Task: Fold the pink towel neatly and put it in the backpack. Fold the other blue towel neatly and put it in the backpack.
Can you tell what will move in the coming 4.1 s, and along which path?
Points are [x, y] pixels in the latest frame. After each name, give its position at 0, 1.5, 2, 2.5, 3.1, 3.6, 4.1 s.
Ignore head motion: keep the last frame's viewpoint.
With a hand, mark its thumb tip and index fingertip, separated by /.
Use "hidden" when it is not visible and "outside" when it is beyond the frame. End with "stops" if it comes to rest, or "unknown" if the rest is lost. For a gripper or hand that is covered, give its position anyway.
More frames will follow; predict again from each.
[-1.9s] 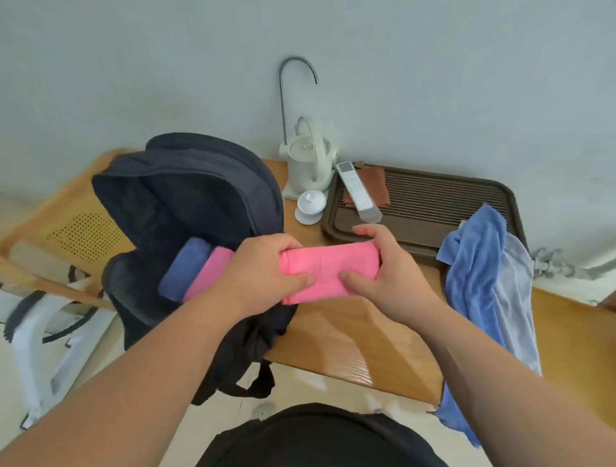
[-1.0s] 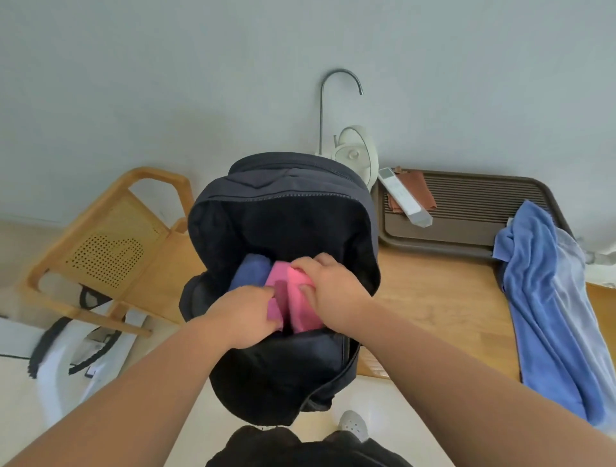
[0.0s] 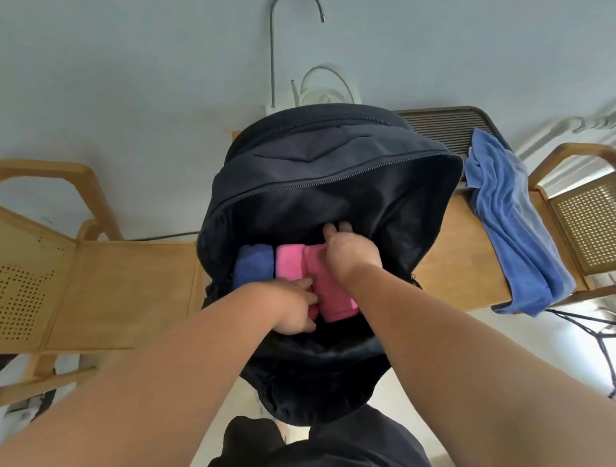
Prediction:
pink towel: [330, 286] [333, 290] [327, 266] stops
blue towel: [510, 226] [510, 226] [510, 226] [510, 226] [514, 216] [510, 222] [573, 218]
left hand: [316, 323]/[318, 292] [320, 268]/[325, 255] [513, 262]/[509, 260] [553, 253]/[535, 227] [518, 222]/[497, 215] [504, 206]/[503, 209] [577, 193]/[566, 203]
right hand: [332, 244]/[328, 230] [350, 265]/[333, 248] [535, 242]/[506, 230] [554, 268]/[546, 249] [541, 258]/[531, 237] [562, 256]/[537, 243] [571, 255]/[546, 242]

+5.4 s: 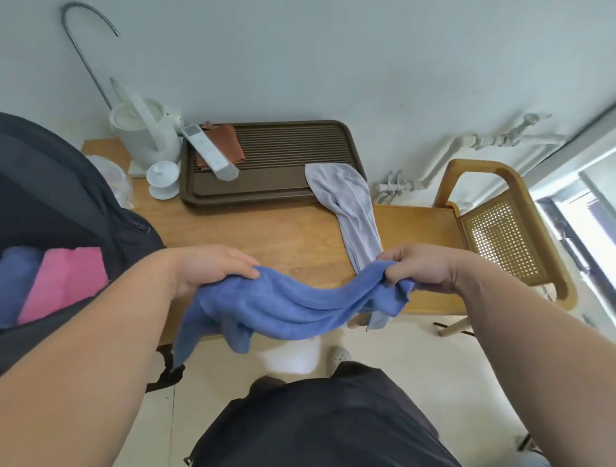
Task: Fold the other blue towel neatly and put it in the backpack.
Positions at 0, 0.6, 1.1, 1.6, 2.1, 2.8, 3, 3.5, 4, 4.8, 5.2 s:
blue towel: [294, 308] [323, 282] [317, 251] [313, 251] [313, 260] [310, 262] [306, 262] [294, 260] [284, 256] [303, 266] [288, 268]
left hand: [260, 276]/[265, 288] [271, 246]/[268, 255] [272, 200]/[266, 201] [319, 272]/[301, 242] [322, 307]/[303, 261] [291, 285]/[278, 269] [231, 278]/[211, 277] [212, 265]/[212, 268] [241, 223]/[247, 216] [231, 281]/[224, 282] [201, 297]/[189, 300]
right hand: [388, 284]/[384, 283] [384, 245]/[381, 249] [376, 198]/[371, 201] [375, 245]/[384, 248] [399, 276]/[397, 277] [341, 278]/[331, 254] [325, 277]/[316, 251] [298, 284]/[295, 262] [232, 205]/[241, 226] [258, 206]/[242, 210] [230, 205]/[227, 208]

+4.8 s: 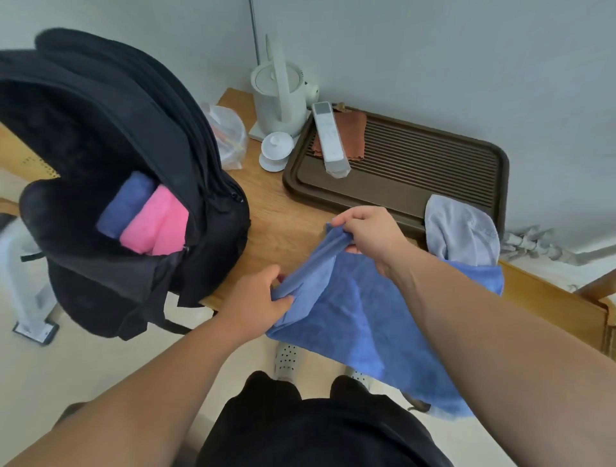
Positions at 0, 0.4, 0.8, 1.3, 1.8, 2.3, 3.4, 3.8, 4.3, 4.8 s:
blue towel: [371, 318] [353, 312] [307, 300] [366, 303] [389, 310] [387, 313] [339, 289] [341, 290] [348, 292] [341, 291]
left hand: [289, 294]/[281, 292] [253, 298]/[240, 300] [225, 276]/[224, 271] [297, 304]/[291, 301] [383, 341]/[369, 338] [310, 298]/[291, 287] [325, 308]/[318, 294] [386, 341]/[384, 308] [364, 349]/[358, 326] [334, 343]/[324, 332]
right hand: [351, 227]/[332, 224] [322, 213]/[318, 214] [268, 197]/[257, 180] [342, 225]/[332, 208] [402, 254]/[395, 246] [357, 291]/[355, 262] [364, 270]/[373, 259] [419, 289]/[431, 276] [418, 281]/[426, 259] [352, 281]/[361, 259]

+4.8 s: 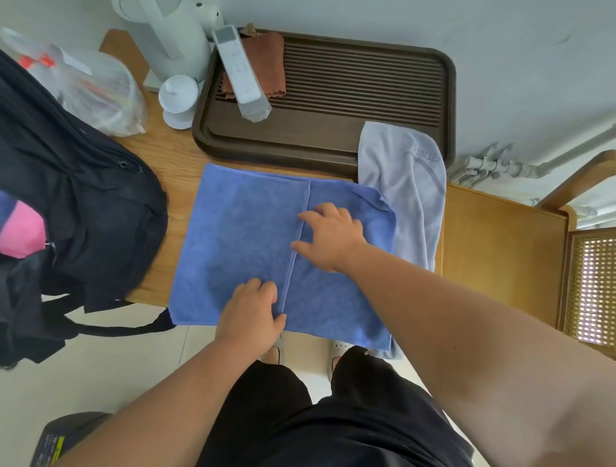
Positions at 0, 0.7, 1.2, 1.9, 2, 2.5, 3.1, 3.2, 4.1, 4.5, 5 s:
blue towel: [284, 255] [282, 254] [281, 255] [282, 256] [283, 256] [304, 257] [328, 257] [335, 259] [324, 262] [319, 261] [314, 266]
left hand: [286, 312]/[271, 304] [265, 336]/[270, 308] [267, 334]/[269, 309] [257, 322]/[252, 321] [253, 319]/[249, 318] [322, 331]/[320, 327] [351, 326]/[352, 319] [361, 326]/[362, 319] [293, 222]/[277, 184] [277, 216]/[277, 180] [250, 199]/[244, 193]
right hand: [293, 242]/[302, 214] [282, 228]/[295, 203] [290, 232]/[301, 200] [287, 218]/[297, 200] [284, 214]/[285, 211] [341, 193]/[362, 201] [399, 200]/[388, 176] [409, 200]/[397, 177] [399, 205]/[375, 182] [389, 206]/[363, 192] [390, 203]/[398, 210]

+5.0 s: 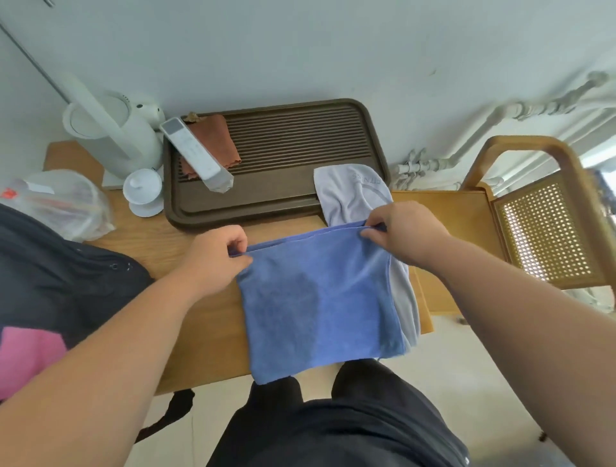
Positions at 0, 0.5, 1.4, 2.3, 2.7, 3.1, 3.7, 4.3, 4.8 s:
blue towel: [320, 299] [323, 298] [359, 407] [276, 293] [263, 272] [266, 281] [264, 281] [271, 285] [273, 286]
left hand: [246, 260]/[241, 257] [209, 249]/[210, 247] [158, 376]/[110, 399] [185, 249]/[193, 238] [186, 261]/[195, 257] [192, 321]/[198, 325] [244, 290]/[228, 258] [256, 301]/[230, 267] [212, 283]/[197, 286]
right hand: [361, 228]/[369, 231] [413, 265]/[425, 260] [507, 334]/[497, 329] [329, 212]/[329, 216] [331, 232]/[331, 232] [336, 303]/[333, 300] [273, 282]/[282, 250] [283, 287]/[291, 247] [258, 297]/[267, 254]

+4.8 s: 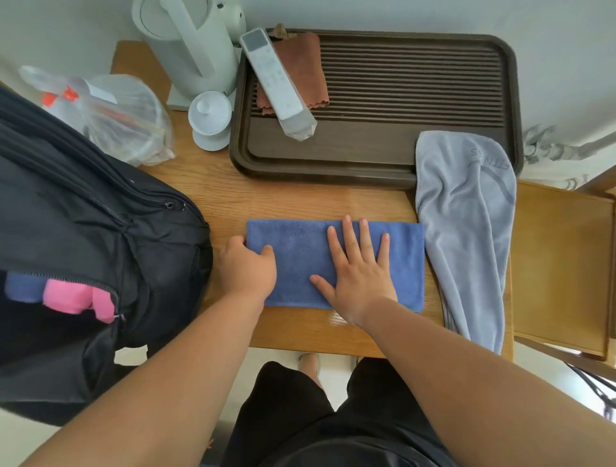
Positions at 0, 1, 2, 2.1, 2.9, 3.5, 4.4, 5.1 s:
blue towel: [332, 265] [395, 267] [388, 266] [383, 267] [374, 296] [368, 287] [388, 304] [324, 250]
left hand: [266, 244]/[249, 242] [389, 246]/[391, 238] [405, 284]/[367, 236] [393, 284]/[346, 241] [355, 280]/[351, 267] [361, 319]/[350, 268] [378, 317]/[365, 301] [281, 241]/[250, 187]
right hand: [314, 273]/[334, 226] [432, 258]/[417, 254] [402, 271]/[390, 236] [402, 280]/[395, 247] [390, 286]/[380, 247] [404, 286]/[383, 269] [408, 312]/[405, 289] [364, 247]/[403, 162]

